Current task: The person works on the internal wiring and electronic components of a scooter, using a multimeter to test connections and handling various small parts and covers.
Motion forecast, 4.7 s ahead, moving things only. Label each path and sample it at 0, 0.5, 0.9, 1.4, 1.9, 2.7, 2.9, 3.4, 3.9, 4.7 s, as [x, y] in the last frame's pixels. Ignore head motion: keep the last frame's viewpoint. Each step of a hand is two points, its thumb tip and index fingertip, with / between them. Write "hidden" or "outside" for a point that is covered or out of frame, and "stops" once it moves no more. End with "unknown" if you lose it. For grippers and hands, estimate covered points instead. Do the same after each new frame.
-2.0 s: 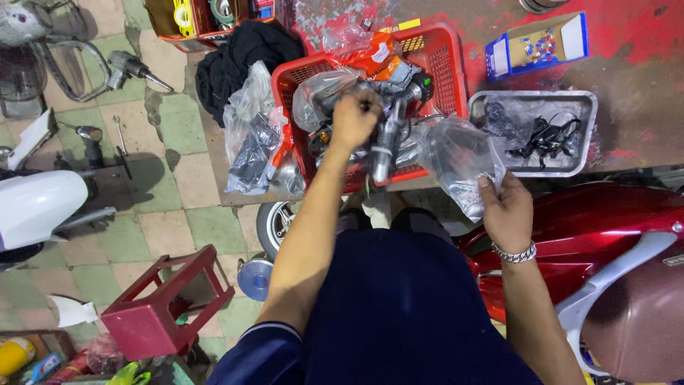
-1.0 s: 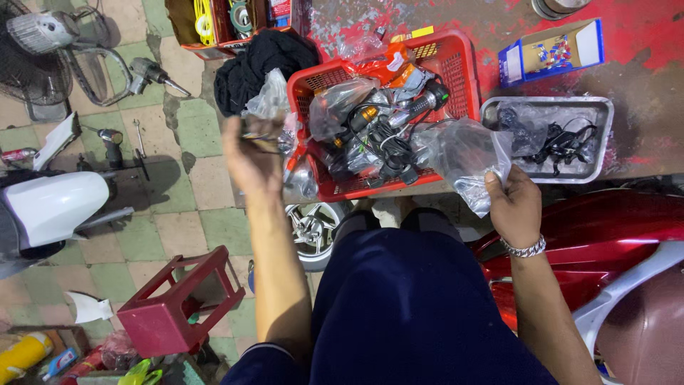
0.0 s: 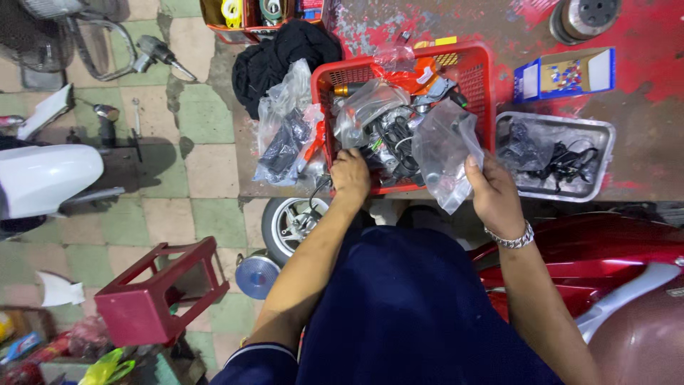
clear plastic bag of parts: [445, 152] [453, 181] [315, 202] [116, 268] outside outside outside outside outside outside
black and orange throttle grip with cable: [329, 182] [361, 216] [252, 326] [124, 325] outside outside outside outside outside outside
left hand: [357, 164]/[349, 154] [371, 212]/[359, 204] [236, 320]/[243, 300] [109, 329]/[117, 321] outside outside outside outside outside outside
right hand: [471, 160]/[460, 162] [493, 178]/[479, 171] [323, 194]/[321, 194] [92, 262]/[112, 257] outside outside outside outside outside outside

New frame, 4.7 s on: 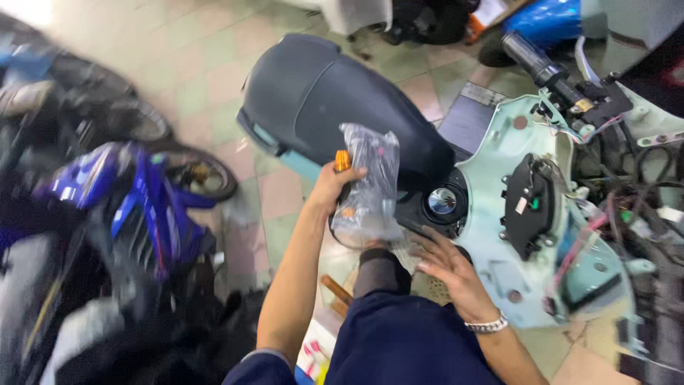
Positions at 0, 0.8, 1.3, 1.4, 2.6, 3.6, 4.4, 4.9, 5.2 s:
clear plastic bag of parts: [370, 182] [375, 119] hidden hidden hidden hidden hidden hidden hidden
black and orange throttle grip with cable: [344, 186] [344, 108] hidden hidden hidden hidden hidden hidden hidden
left hand: [364, 174]/[363, 168] [358, 109]/[347, 91] outside/[529, 371] outside outside unknown
right hand: [423, 266]/[423, 230] [389, 210]/[398, 202] outside/[558, 383] outside outside unknown

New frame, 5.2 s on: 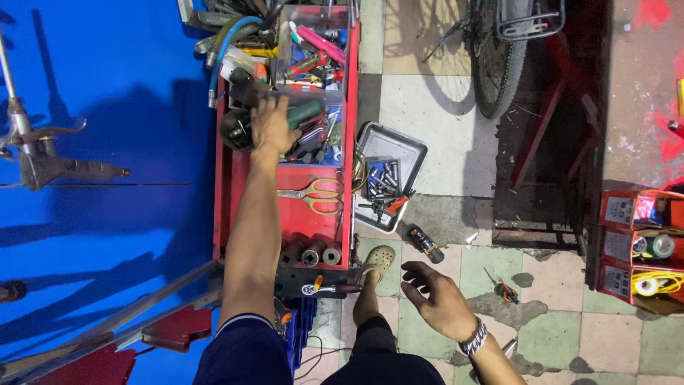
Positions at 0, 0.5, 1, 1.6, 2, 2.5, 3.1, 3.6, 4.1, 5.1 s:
green digital multimeter: [301, 112] [486, 347] outside outside outside outside outside outside outside outside
left hand: [298, 135]/[284, 102] [452, 333]/[497, 351] outside outside outside outside outside outside outside outside
right hand: [405, 286]/[406, 270] [554, 384]/[512, 346] outside outside outside outside outside outside outside outside

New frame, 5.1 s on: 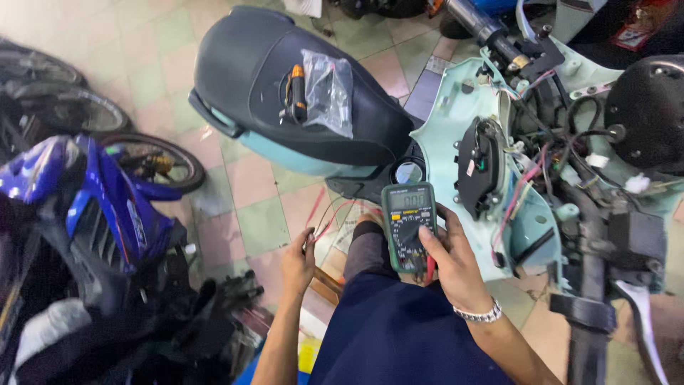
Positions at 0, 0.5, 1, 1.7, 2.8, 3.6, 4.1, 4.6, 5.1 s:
green digital multimeter: [410, 227] [367, 108] [371, 100] stops
red test probe with lead: [318, 233] [308, 192] [293, 158] [375, 200] [508, 212] [568, 183] [576, 164] [565, 165] [553, 185]
black test probe with lead: [308, 241] hidden hidden [377, 225] [507, 245] [558, 223] [564, 195] [552, 203] [547, 208]
small white wiring connector: [596, 160] [596, 160] [596, 160] [596, 160] [602, 160] [594, 138] [595, 136] [579, 154] [590, 154]
left hand: [312, 242]/[311, 234] [296, 206]/[288, 206] [306, 193]/[301, 196] [365, 249]/[370, 245] [601, 162]/[616, 153] [592, 133]/[602, 132] [592, 138]/[598, 135] [573, 153]/[599, 151] [587, 151]/[595, 149]
right hand: [425, 228]/[425, 205] [377, 112]/[387, 107] [337, 130]/[330, 156] [374, 203]/[375, 202] [496, 234]/[495, 247] [554, 194]/[551, 211] [564, 168]/[570, 175] [548, 181]/[549, 171] [529, 188]/[552, 178]

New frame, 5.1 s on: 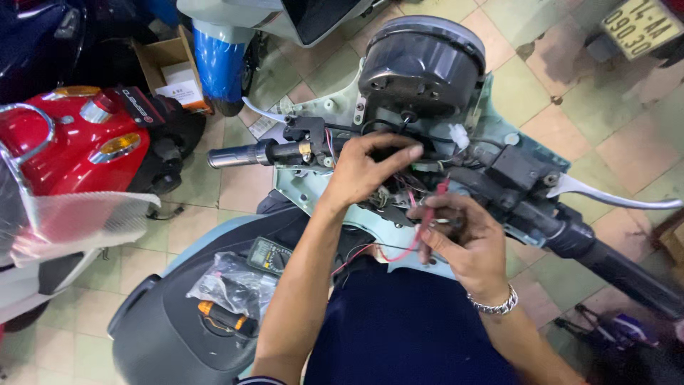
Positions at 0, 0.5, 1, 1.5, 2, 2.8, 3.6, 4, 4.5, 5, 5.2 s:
red test probe with lead: [433, 205] [431, 201] [427, 187] [424, 179] [398, 174] [381, 164] [384, 171] [396, 176] [403, 174] stops
black test probe with lead: [453, 225] [453, 235] [448, 223] [441, 214] [438, 213] [460, 190] [429, 198] [435, 196] stops
left hand: [415, 160]/[415, 146] [407, 164]/[408, 135] [407, 170]/[418, 147] [410, 172]/[421, 142] [416, 170]/[425, 145] [408, 159]/[411, 145] [409, 169]/[413, 148] [414, 173]/[412, 148] stops
right hand: [426, 229]/[426, 201] [435, 216]/[441, 207] [423, 203]/[435, 196] [419, 194]/[429, 184] [421, 204]/[432, 170] [434, 197]/[431, 170] [415, 182]/[426, 176] [422, 184]/[427, 178] stops

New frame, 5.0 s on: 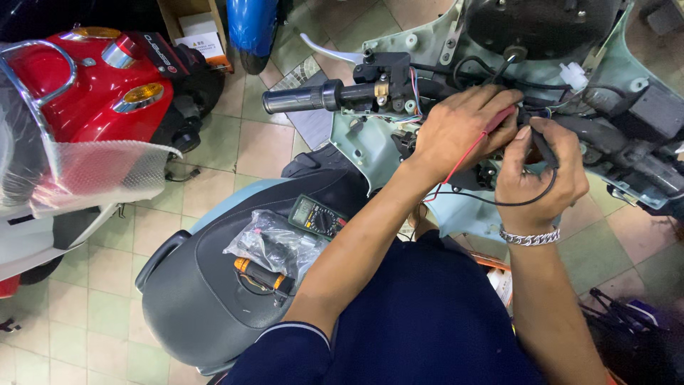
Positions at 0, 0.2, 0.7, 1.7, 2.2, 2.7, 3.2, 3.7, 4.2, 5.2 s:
black and orange throttle grip with cable: [263, 275] [263, 275] [263, 275] [263, 275] [263, 275] [263, 275] [263, 275] [256, 280] [245, 297] [234, 295]
red test probe with lead: [497, 122] [497, 122] [497, 123] [498, 121] [497, 121] [464, 155] hidden hidden hidden hidden
black test probe with lead: [542, 145] [542, 147] [542, 147] [542, 147] [543, 148] [550, 208] [398, 274] hidden hidden hidden
left hand: [517, 122]/[515, 96] [517, 122]/[516, 97] [517, 123]/[515, 96] [517, 125]/[516, 97] [517, 124]/[516, 97] [489, 143]/[502, 111] [382, 262]/[365, 234] [259, 303]/[238, 306] [232, 331]/[232, 317] [283, 283]/[281, 266]
right hand: [529, 133]/[536, 126] [528, 133]/[537, 126] [527, 130]/[538, 127] [527, 129]/[535, 126] [529, 130]/[536, 126] [533, 194]/[546, 180] [401, 285]/[386, 262] [386, 271]/[367, 259] [266, 301]/[261, 297] [306, 271]/[297, 268]

